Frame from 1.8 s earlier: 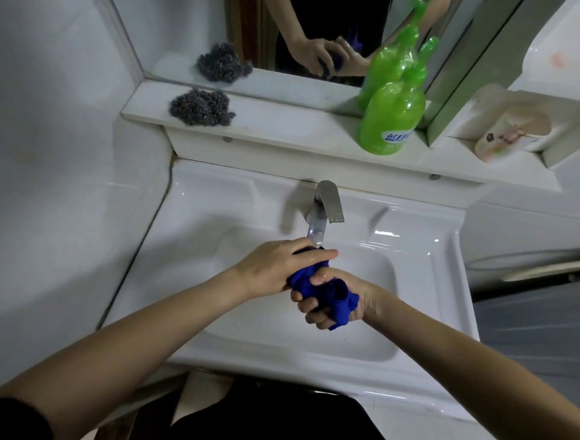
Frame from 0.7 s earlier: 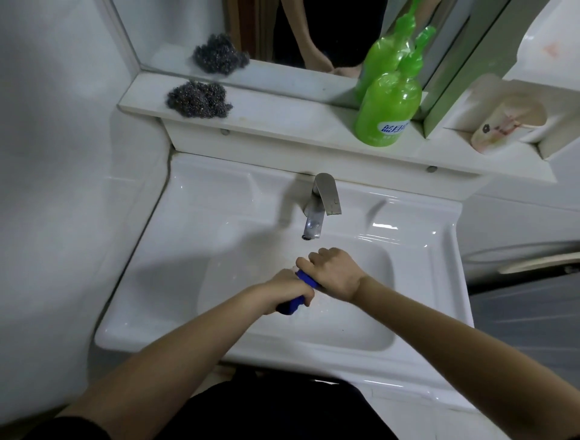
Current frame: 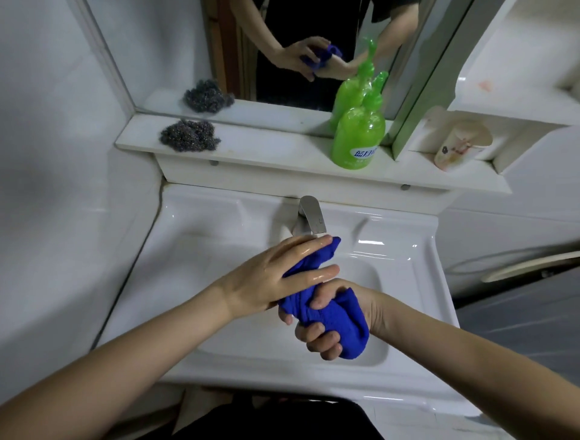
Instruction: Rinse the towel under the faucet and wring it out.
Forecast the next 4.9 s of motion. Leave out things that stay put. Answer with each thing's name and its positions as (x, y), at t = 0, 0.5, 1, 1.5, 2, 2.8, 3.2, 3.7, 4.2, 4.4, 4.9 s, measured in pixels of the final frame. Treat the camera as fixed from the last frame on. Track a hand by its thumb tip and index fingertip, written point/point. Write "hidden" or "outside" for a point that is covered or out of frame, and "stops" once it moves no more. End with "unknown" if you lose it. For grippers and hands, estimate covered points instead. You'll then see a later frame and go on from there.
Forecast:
blue towel: (324, 302) (310, 285) (297, 277) (291, 279) (281, 284) (276, 279) (288, 269) (277, 280) (278, 281) (275, 285) (291, 292)
left hand: (304, 274)/(334, 263) (272, 266)/(290, 253) (298, 299)/(293, 287) (276, 288)/(284, 270) (295, 264)/(282, 250) (262, 245)/(286, 251) (270, 263)/(276, 255) (271, 258)/(291, 266) (262, 265)/(270, 261) (234, 273)/(240, 266) (268, 238)/(292, 232)
right hand: (307, 310)/(286, 321) (300, 312)/(298, 302) (305, 263)/(304, 249) (295, 294)/(300, 288) (278, 302)/(290, 276) (281, 285)/(296, 261) (325, 267)/(316, 256) (263, 309)/(280, 268) (293, 268)/(292, 270) (315, 261)/(309, 267) (291, 264)/(285, 272)

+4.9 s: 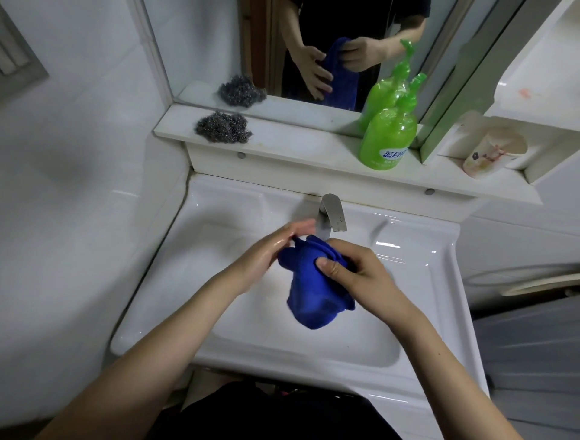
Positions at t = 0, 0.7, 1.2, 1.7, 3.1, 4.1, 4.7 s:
blue towel: (315, 283) (303, 275) (300, 284) (313, 261) (312, 271) (321, 281) (351, 355)
left hand: (295, 230)/(317, 226) (322, 282)/(316, 280) (298, 260)/(301, 270) (283, 250)/(292, 245) (315, 253)/(315, 256) (255, 242)/(258, 249) (283, 290)/(283, 298)
right hand: (317, 257)/(311, 264) (324, 250)/(322, 271) (318, 262)/(316, 281) (350, 248)/(342, 259) (331, 260)/(324, 250) (388, 265)/(390, 274) (466, 382)/(445, 380)

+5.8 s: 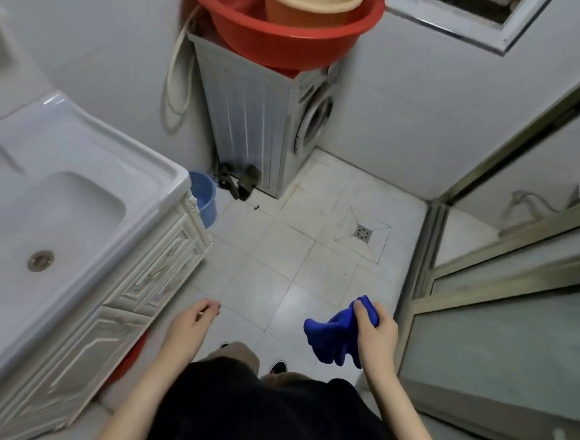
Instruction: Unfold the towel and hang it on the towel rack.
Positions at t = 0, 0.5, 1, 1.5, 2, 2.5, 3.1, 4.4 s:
blue towel: (339, 334) (309, 188) (253, 102) (208, 41) outside outside outside outside
left hand: (215, 309)/(222, 312) (217, 213)/(227, 207) (187, 140)/(191, 139) (168, 94)/(169, 90) outside outside outside outside
right hand: (356, 305)/(360, 323) (322, 174)/(319, 179) (262, 86)/(261, 92) (193, 20)/(205, 25) outside outside outside outside

